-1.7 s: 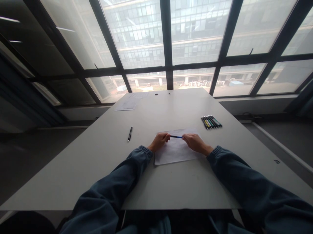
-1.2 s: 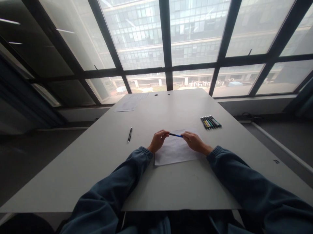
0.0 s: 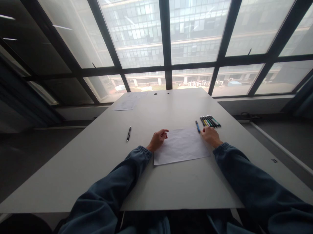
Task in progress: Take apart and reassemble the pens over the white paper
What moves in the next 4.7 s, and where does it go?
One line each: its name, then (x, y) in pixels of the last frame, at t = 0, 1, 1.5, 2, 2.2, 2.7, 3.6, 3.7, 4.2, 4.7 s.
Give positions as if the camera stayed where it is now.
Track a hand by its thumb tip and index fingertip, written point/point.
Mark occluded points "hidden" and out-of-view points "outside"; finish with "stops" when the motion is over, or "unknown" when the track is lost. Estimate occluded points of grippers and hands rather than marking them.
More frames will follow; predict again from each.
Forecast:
black pen: (129, 134) (129, 134) (129, 134) (129, 134) (129, 134) (129, 134) (130, 129) (131, 126) (167, 129) (179, 131)
left hand: (166, 134)/(169, 132) (168, 136)/(171, 135) (168, 137)/(171, 136) (168, 137)/(171, 137) (168, 137)/(171, 137) (167, 137)/(170, 136) (131, 129)/(130, 127) (132, 127)/(131, 124) (163, 124)/(162, 121) (170, 133)/(169, 132)
right hand: (201, 131)/(203, 133) (204, 128)/(205, 131) (204, 128)/(205, 130) (204, 128)/(206, 130) (203, 126)/(205, 128) (186, 141)/(184, 140) (186, 139)/(184, 139) (186, 139)/(184, 139) (186, 136)/(183, 133) (188, 131)/(188, 130)

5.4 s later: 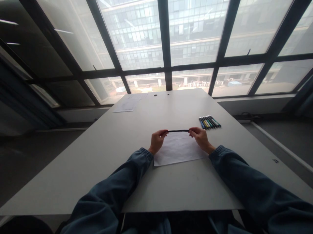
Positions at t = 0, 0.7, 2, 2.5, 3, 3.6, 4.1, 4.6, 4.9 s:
left hand: (168, 133)/(168, 131) (167, 132)/(168, 132) (168, 132)/(168, 137) (167, 132)/(168, 138) (167, 132)/(167, 139) (167, 132)/(167, 140) (167, 132)/(167, 140) (168, 132)/(167, 141) (169, 133)/(169, 134)
right hand: (188, 131)/(189, 130) (189, 131)/(189, 131) (189, 131)/(190, 136) (189, 130)/(190, 137) (190, 130)/(191, 137) (190, 130)/(191, 137) (190, 130)/(191, 138) (190, 130)/(192, 138) (190, 129)/(189, 134)

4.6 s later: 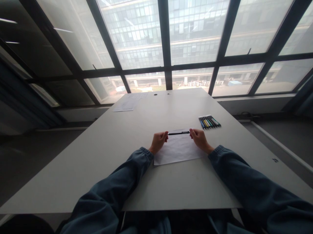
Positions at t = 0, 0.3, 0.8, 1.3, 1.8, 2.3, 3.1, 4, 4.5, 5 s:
left hand: (168, 132)/(167, 140) (169, 133)/(169, 134) (169, 134)/(169, 133) (169, 135)/(170, 136) (168, 134)/(167, 140) (170, 134)/(170, 131) (168, 132)/(169, 137) (168, 133)/(167, 140) (167, 132)/(170, 135) (170, 133)/(170, 129)
right hand: (190, 129)/(192, 138) (190, 129)/(189, 133) (187, 132)/(186, 134) (187, 131)/(187, 136) (186, 133)/(185, 133) stops

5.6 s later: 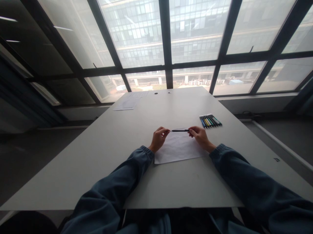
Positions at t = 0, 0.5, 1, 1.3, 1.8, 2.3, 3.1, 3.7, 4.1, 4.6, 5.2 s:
black pen: (181, 131) (188, 125) (184, 131) stops
thin pen refill: (171, 131) (167, 126) (175, 133) (177, 137) (178, 137) (180, 134) stops
left hand: (169, 132)/(170, 132) (163, 128)/(164, 129) (172, 133)/(172, 135) (173, 137)/(173, 138) (174, 137)/(174, 137) (171, 137)/(172, 137) (170, 135)/(171, 134) (168, 132)/(169, 134) (165, 129)/(167, 132) (166, 129)/(167, 133) (170, 135)/(171, 133)
right hand: (189, 129)/(189, 130) (196, 126)/(196, 125) (191, 132)/(189, 130) (192, 134)/(188, 133) (183, 138)/(181, 138) (189, 134)/(186, 136) (188, 136)/(186, 138) (188, 135)/(187, 137) (192, 130)/(188, 129) (191, 131)/(188, 132) (189, 134)/(187, 135)

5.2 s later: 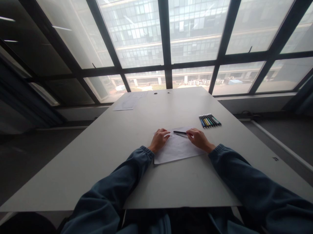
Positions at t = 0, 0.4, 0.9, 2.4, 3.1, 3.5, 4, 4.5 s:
right hand: (189, 134)/(186, 135) (186, 137)/(186, 137) (187, 136)/(187, 138) (184, 138)/(183, 140) stops

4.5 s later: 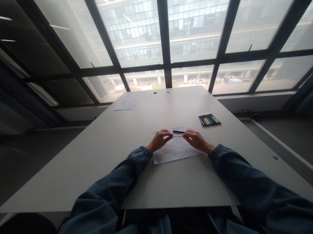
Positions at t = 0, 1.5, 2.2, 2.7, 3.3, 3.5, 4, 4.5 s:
thin pen refill: (178, 136) (168, 130) (167, 130) hidden hidden hidden hidden hidden
left hand: (173, 137)/(174, 136) (166, 131)/(166, 133) (164, 131)/(165, 133) (169, 134)/(170, 137) (170, 135)/(171, 133) (171, 135)/(170, 132) (169, 130)/(169, 133) (170, 132)/(168, 129)
right hand: (184, 136)/(183, 139) (188, 134)/(186, 132) (190, 131)/(189, 131) (186, 134)/(184, 134) stops

